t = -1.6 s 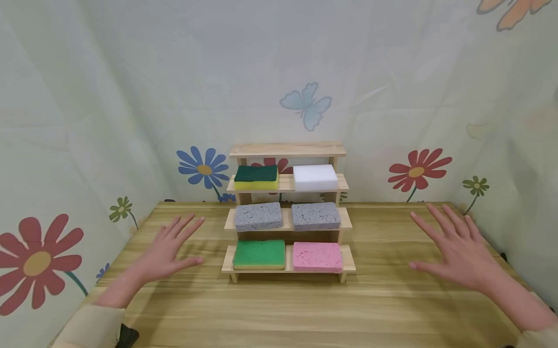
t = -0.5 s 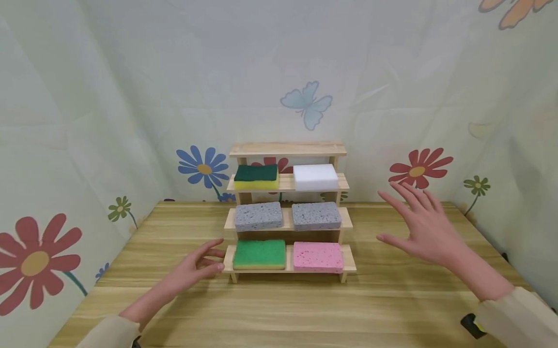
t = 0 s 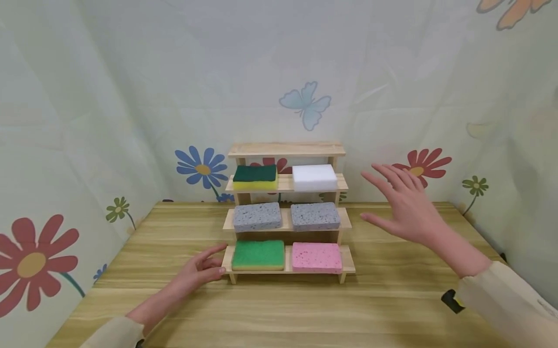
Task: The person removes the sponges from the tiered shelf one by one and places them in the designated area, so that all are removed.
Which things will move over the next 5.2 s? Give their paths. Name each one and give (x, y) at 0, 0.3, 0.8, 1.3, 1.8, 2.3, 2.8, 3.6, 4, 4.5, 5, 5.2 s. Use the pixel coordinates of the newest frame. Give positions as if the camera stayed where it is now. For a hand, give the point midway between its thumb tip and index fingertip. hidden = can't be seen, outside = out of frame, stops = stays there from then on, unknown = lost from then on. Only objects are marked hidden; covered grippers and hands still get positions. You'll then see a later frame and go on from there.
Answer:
dark green and yellow sponge: (255, 177) (255, 177) (255, 177) (255, 177) (255, 177) (255, 177) (255, 177) (255, 178) (255, 177) (258, 165) (277, 153) (289, 150)
right hand: (355, 195) (338, 186) (305, 173) (286, 167) (269, 167) (260, 173) (261, 173) (261, 175) (261, 174) (268, 162) (288, 151) (299, 148)

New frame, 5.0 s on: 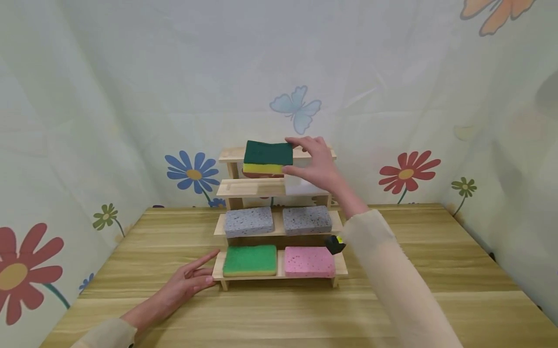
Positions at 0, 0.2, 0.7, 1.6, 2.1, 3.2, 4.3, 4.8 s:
dark green and yellow sponge: (268, 157) (280, 154) (311, 155) (359, 178) (363, 186) (359, 210) (359, 220) (359, 221)
right hand: (279, 154) (290, 152) (321, 154) (368, 179) (369, 187) (363, 207) (362, 218) (361, 218)

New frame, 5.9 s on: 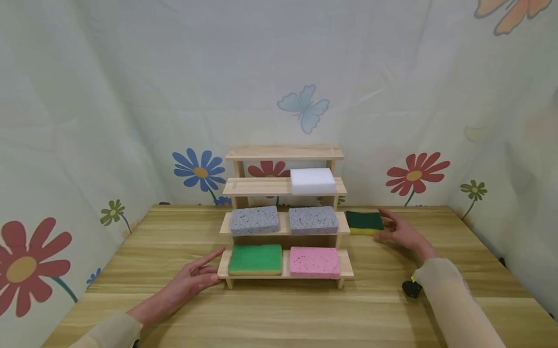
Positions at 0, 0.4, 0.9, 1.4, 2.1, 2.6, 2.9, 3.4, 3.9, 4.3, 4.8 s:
white sponge: (312, 181) (312, 181) (312, 181) (312, 181) (312, 181) (309, 182) (309, 183) (308, 182) (317, 181) (329, 181) (347, 180)
right hand: (367, 220) (368, 219) (366, 199) (351, 182) (325, 177) (316, 178) (313, 179) (313, 181) (321, 179) (333, 179) (351, 178)

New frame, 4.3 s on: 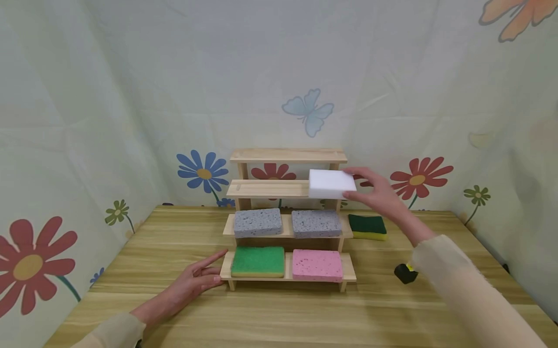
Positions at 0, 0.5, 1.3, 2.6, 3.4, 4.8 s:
white sponge: (332, 184) (350, 183) (382, 185) (410, 206) (413, 221) (413, 228)
right hand: (336, 182) (354, 181) (387, 184) (412, 204) (413, 217) (413, 228)

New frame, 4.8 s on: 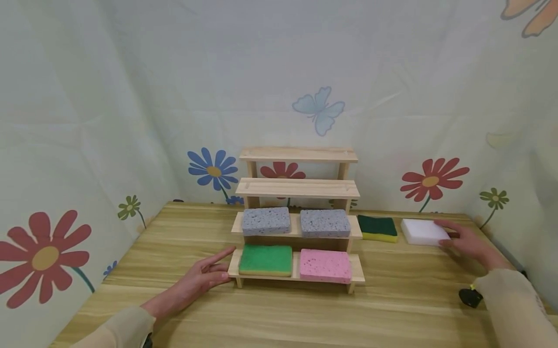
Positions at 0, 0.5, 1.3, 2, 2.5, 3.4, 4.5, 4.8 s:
right hand: (425, 231) (425, 231) (425, 221) (404, 206) (385, 189) (320, 195) (278, 214) (275, 214)

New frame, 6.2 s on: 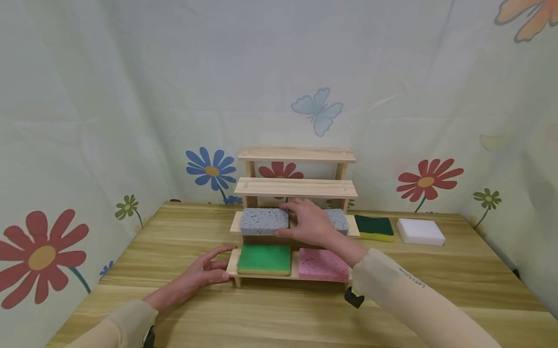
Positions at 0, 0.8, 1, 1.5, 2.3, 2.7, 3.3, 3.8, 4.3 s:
gray speckled sponge: (265, 221) (267, 214) (272, 211) (291, 206) (327, 204) (347, 204) (371, 208) (386, 215) (386, 229)
right hand: (272, 219) (275, 211) (280, 209) (299, 205) (335, 200) (356, 201) (379, 205) (392, 214) (391, 229)

